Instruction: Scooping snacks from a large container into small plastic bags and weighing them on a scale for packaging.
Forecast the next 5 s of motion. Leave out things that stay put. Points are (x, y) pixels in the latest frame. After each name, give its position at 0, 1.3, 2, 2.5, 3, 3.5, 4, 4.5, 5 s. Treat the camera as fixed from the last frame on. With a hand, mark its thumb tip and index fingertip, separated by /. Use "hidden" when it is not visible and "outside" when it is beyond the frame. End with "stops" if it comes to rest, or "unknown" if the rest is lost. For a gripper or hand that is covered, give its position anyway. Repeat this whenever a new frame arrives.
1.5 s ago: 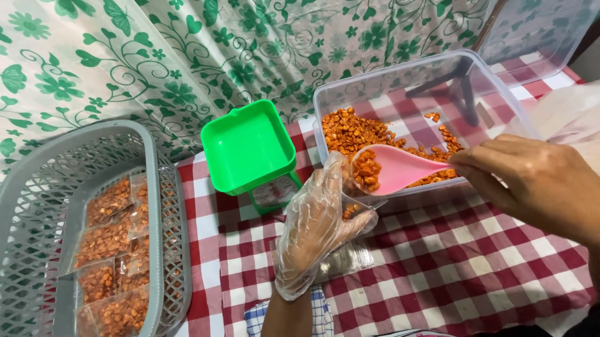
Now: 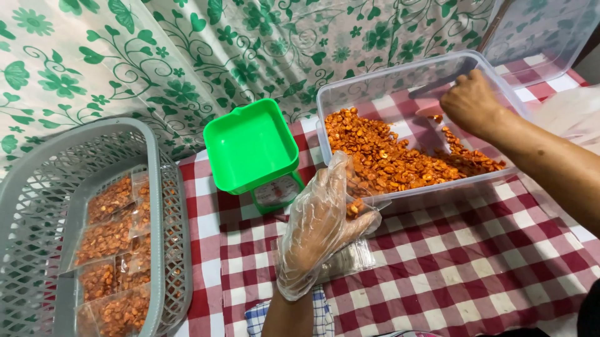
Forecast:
pink plastic spoon: (431, 110) (415, 129) (421, 125) (406, 167) (396, 172) (399, 164) (442, 129) (409, 126) (402, 116)
right hand: (454, 114)/(464, 111) (437, 129)/(434, 128) (475, 138)/(461, 129) (475, 184)/(454, 167) (459, 196)/(440, 179) (462, 203)/(451, 174) (475, 119)/(476, 136) (431, 122)/(424, 127) (444, 127)/(432, 118)

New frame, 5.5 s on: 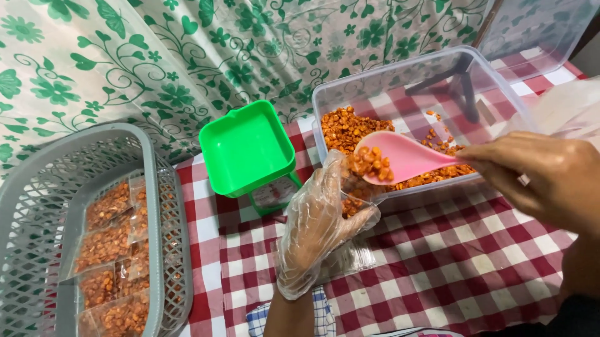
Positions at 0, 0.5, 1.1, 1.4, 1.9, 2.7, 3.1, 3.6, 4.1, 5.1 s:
pink plastic spoon: (406, 158) (385, 168) (422, 104) (401, 122) (399, 110) (402, 153) (395, 158) (424, 117) (398, 120) (411, 141)
right hand: (475, 170)/(460, 161) (465, 189)/(441, 178) (457, 96)/(420, 92) (426, 113)/(417, 117) (435, 108)/(424, 109) (476, 158)/(451, 143) (470, 178)/(452, 159) (459, 107)/(444, 112) (419, 117)/(415, 119) (488, 146)/(462, 130)

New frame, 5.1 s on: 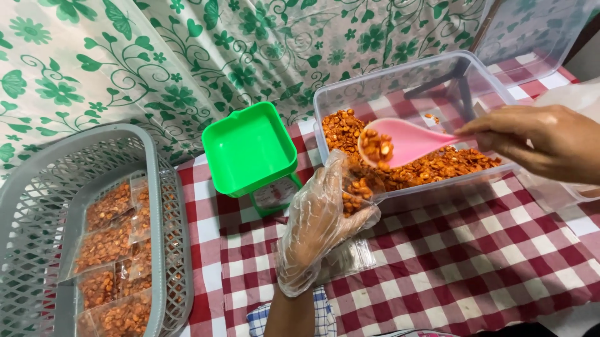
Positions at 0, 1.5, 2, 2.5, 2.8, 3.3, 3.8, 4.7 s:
pink plastic spoon: (411, 142) (445, 136) (401, 124) (400, 124) (401, 119) (409, 118) (394, 153) (435, 122)
small clear plastic snack bag: (357, 193) (311, 217) (330, 193) (339, 191) (340, 192) (341, 194) (342, 194) (342, 188)
left hand: (374, 209)/(340, 153) (276, 203)/(293, 138) (358, 213)/(328, 152) (362, 202)/(333, 147) (362, 199)/(336, 149) (362, 200)/(333, 150) (363, 200)/(331, 147) (355, 192)/(326, 146)
right hand: (486, 147)/(460, 132) (477, 126)/(470, 138) (430, 133)/(420, 125) (425, 131)/(415, 126) (431, 122)/(420, 120) (462, 129)/(445, 122) (466, 169)/(441, 151) (476, 111)/(460, 113)

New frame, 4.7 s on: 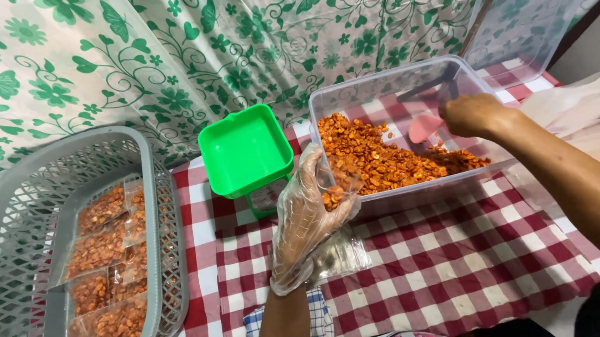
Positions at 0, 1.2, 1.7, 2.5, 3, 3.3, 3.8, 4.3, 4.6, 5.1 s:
pink plastic spoon: (427, 126) (382, 118) (407, 127) (408, 114) (398, 145) (383, 159) (396, 130) (441, 148) (447, 151) (447, 151)
small clear plastic snack bag: (337, 192) (337, 193) (338, 193) (339, 195) (338, 196) (339, 198) (339, 194) (318, 197) (317, 205) (322, 199)
left hand: (350, 196)/(321, 150) (351, 200)/(322, 152) (353, 199)/(323, 153) (355, 198)/(323, 153) (353, 200)/(323, 152) (358, 196)/(321, 148) (357, 199)/(320, 146) (338, 189)/(283, 144) (320, 192)/(277, 144) (339, 196)/(274, 147)
right hand: (466, 116)/(451, 118) (410, 119)/(403, 120) (429, 127)/(424, 129) (445, 117)/(434, 113) (462, 152)/(439, 138) (445, 173)/(422, 154) (462, 157)/(444, 130) (463, 146)/(466, 158) (451, 137)/(448, 130) (337, 233)/(338, 171)

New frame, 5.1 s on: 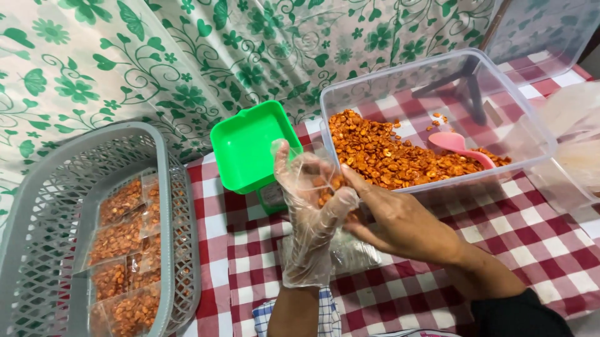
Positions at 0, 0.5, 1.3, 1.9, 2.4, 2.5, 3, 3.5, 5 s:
small clear plastic snack bag: (330, 195) (353, 165) (354, 166) (367, 149) (370, 146) (370, 145) (384, 134) (382, 135) (342, 188)
left hand: (347, 191)/(284, 142) (377, 207)/(355, 149) (372, 199)/(346, 143) (346, 191)/(335, 154) (342, 183)/(333, 153) (337, 181)/(330, 155) (334, 183)/(325, 161) (339, 186)/(330, 158) (318, 200)/(305, 184)
right hand: (345, 229)/(347, 167) (377, 191)/(363, 141) (371, 175)/(361, 132) (389, 142)/(382, 111) (376, 162)/(384, 105) (377, 163)/(386, 106) (389, 147)/(406, 96) (388, 148)/(404, 94) (359, 190)/(357, 176)

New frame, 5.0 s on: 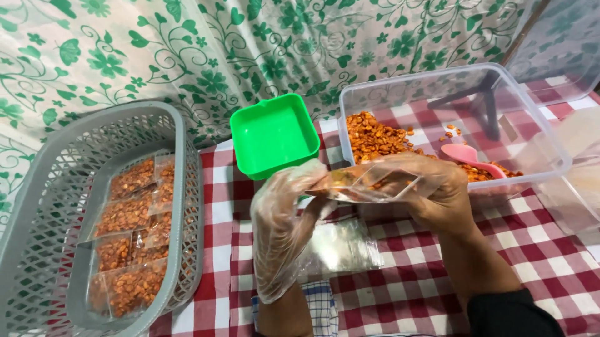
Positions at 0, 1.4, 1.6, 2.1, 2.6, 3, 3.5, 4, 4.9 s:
small clear plastic snack bag: (358, 183) (278, 158) (276, 158) (276, 158) (276, 157) (277, 156) (280, 150) (317, 195) (546, 98)
left hand: (334, 192)/(323, 175) (263, 180)/(241, 150) (268, 180)/(247, 150) (270, 180)/(250, 150) (272, 178)/(255, 151) (270, 177)/(258, 155) (269, 180)/(271, 174) (285, 192)/(280, 192) (303, 191)/(287, 167)
right hand: (376, 186)/(375, 173) (305, 166)/(295, 138) (306, 164)/(294, 138) (302, 166)/(291, 141) (301, 166)/(287, 147) (303, 166)/(285, 154) (323, 167)/(307, 159) (310, 224)/(301, 164) (481, 103)/(484, 102)

